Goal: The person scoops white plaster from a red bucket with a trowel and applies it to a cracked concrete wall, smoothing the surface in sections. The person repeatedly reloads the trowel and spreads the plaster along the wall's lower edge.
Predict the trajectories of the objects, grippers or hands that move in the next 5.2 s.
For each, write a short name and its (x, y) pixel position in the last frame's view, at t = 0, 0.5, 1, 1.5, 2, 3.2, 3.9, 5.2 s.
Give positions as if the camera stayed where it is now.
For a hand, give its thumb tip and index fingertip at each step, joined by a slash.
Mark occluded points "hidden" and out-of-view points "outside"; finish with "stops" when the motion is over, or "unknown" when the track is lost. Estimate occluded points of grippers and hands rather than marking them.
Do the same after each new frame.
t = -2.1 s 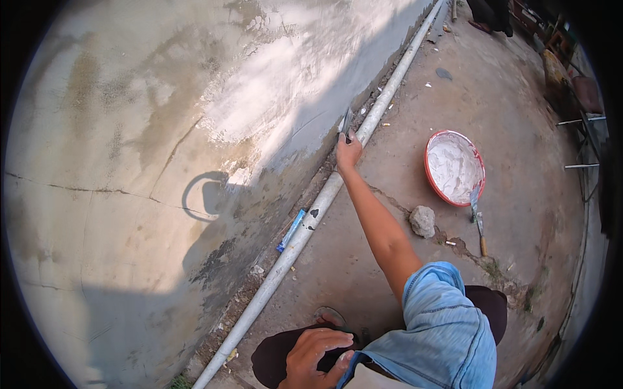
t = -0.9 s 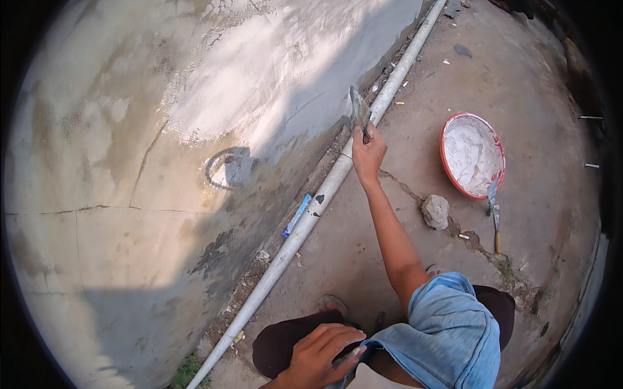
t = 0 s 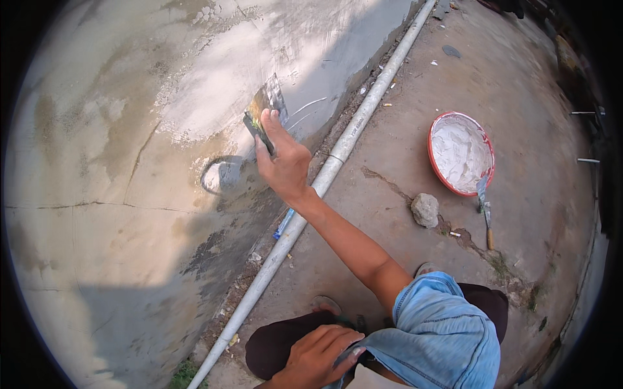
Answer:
flat rectangular metal plaster scraper: (266, 110) (356, 67) (353, 70) (235, 192) (268, 163) (259, 204) (344, 104) (315, 140)
left hand: (361, 350)/(360, 338) (360, 349)/(358, 335) (356, 345)/(354, 329) (356, 342)/(355, 323) (349, 343)/(348, 323) (349, 350)/(350, 330) (353, 349)/(350, 333) (354, 342)/(352, 324)
right hand: (268, 137)/(272, 111) (354, 83)/(361, 69) (355, 93)/(358, 75) (267, 201)/(258, 176) (261, 188)/(264, 165) (280, 207)/(271, 182) (340, 124)/(339, 112) (319, 151)/(321, 133)

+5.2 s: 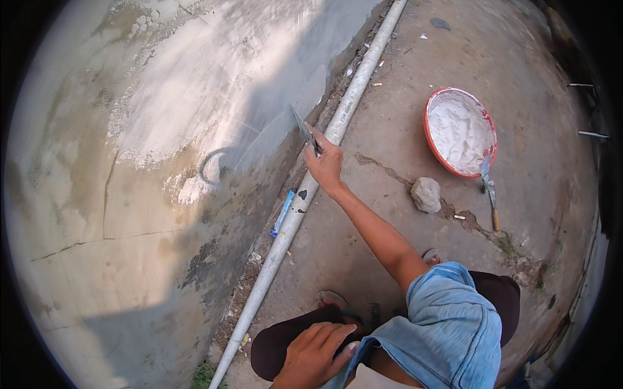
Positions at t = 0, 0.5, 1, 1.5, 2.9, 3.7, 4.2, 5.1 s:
flat rectangular metal plaster scraper: (305, 129) (296, 135) (351, 83) (284, 185) (252, 186) (250, 222) (261, 197) (299, 163)
left hand: (356, 348)/(353, 330) (357, 347)/(353, 330) (347, 354)/(343, 337) (346, 358)/(343, 339) (336, 369)/(332, 350) (341, 357)/(337, 338) (337, 364)/(334, 345) (335, 367)/(333, 348)
right hand: (309, 140)/(310, 121) (299, 153)/(298, 128) (346, 99)/(349, 88) (293, 192)/(293, 173) (247, 208)/(248, 183) (268, 231)/(259, 211) (268, 215)/(271, 195) (295, 187)/(294, 162)

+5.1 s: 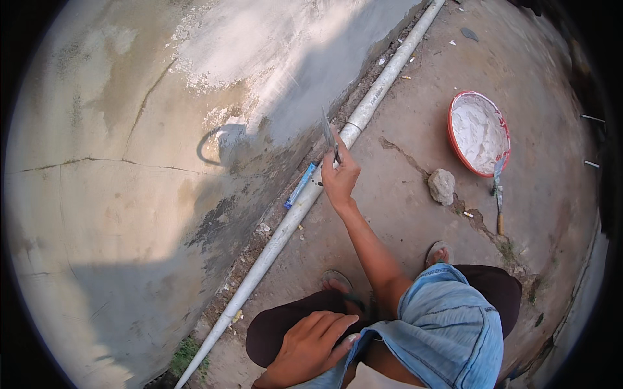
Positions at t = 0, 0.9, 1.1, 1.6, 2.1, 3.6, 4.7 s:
flat rectangular metal plaster scraper: (329, 134) (326, 119) (320, 142) (278, 150) (392, 60) (234, 136) (303, 97)
left hand: (355, 342)/(354, 320) (366, 322)/(364, 303) (371, 322)/(367, 303) (366, 334)/(363, 316) (345, 344)/(349, 318) (393, 311)/(393, 286) (318, 330)/(301, 322)
right hand: (322, 157)/(325, 132) (321, 132)/(329, 111) (323, 153)/(327, 132) (280, 174)/(281, 145) (390, 65)/(396, 62) (276, 133)/(263, 95) (310, 120)/(319, 101)

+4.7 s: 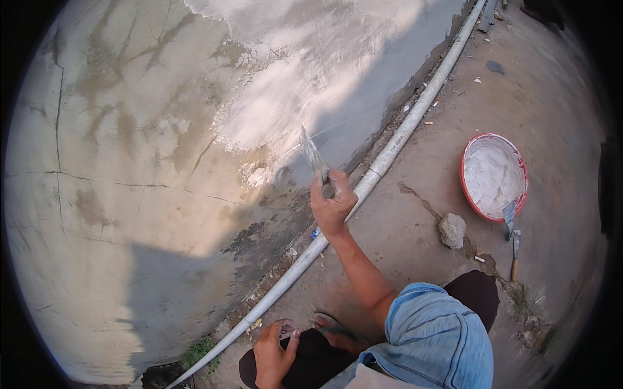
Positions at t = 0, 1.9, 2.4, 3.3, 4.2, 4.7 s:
flat rectangular metal plaster scraper: (312, 156) (274, 210) (371, 175) (301, 198) (376, 229) (399, 240)
left hand: (304, 336)/(293, 326) (278, 363)/(281, 351) (280, 360)/(284, 347) (295, 355)/(298, 344) (319, 302)/(316, 313) (401, 253)/(403, 258)
right hand: (318, 173)/(324, 159) (267, 225)/(270, 208) (368, 184)/(378, 176) (291, 207)/(300, 202) (393, 226)/(387, 220) (411, 261)/(405, 259)

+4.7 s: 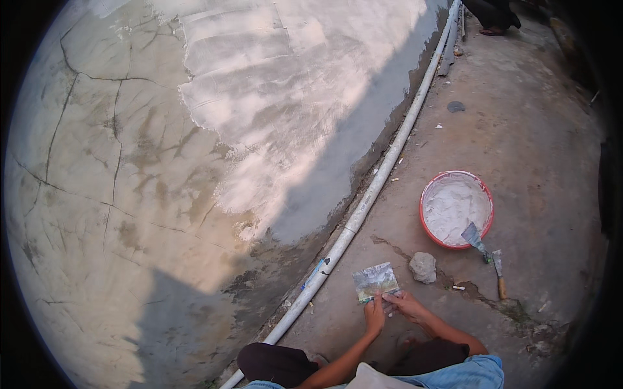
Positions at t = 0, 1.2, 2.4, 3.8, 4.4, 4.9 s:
flat rectangular metal plaster scraper: (375, 282) (376, 75) (334, 20) (129, 35) (137, 86) (139, 83)
left hand: (378, 293)/(383, 299) (68, 149)/(55, 132) (76, 150)/(64, 132) unknown
right hand: (385, 297)/(381, 298) (378, 72)/(376, 73) (335, 18)/(339, 17) (139, 50)/(129, 32) (145, 101)/(130, 79) (149, 104)/(133, 84)

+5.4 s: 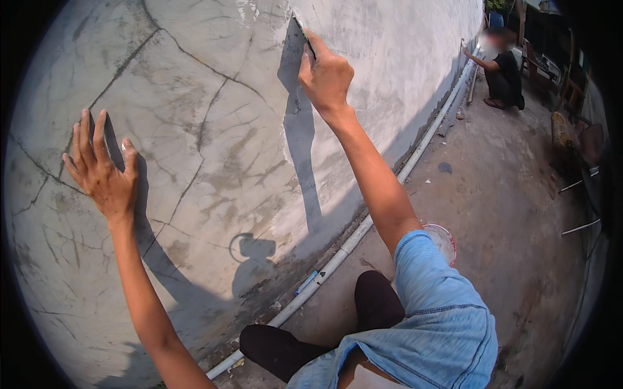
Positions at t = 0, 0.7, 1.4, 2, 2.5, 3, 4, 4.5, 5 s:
flat rectangular metal plaster scraper: (303, 34) (298, 44) (252, 98) (257, 158) (376, 115) (278, 78) (373, 287) (364, 279) (390, 238)
putty knife with dark green handle: hidden hidden (439, 277) (439, 277) (439, 277) (439, 277) (439, 277) (439, 277) (453, 253)
left hand: (126, 136)/(106, 107) (124, 140)/(103, 111) (126, 135)/(108, 109) (116, 132)/(104, 117) (164, 212)/(160, 206) (180, 207)/(177, 202) (373, 311)/(368, 307) (359, 284)/(365, 282) (387, 244)/(396, 243)
right hand: (305, 53)/(305, 32) (309, 63)/(306, 39) (245, 132)/(246, 102) (273, 178)/(277, 160) (378, 120)/(384, 104) (268, 96)/(276, 67) (375, 289)/(375, 289) (439, 289)/(447, 284) (454, 271)/(458, 266)

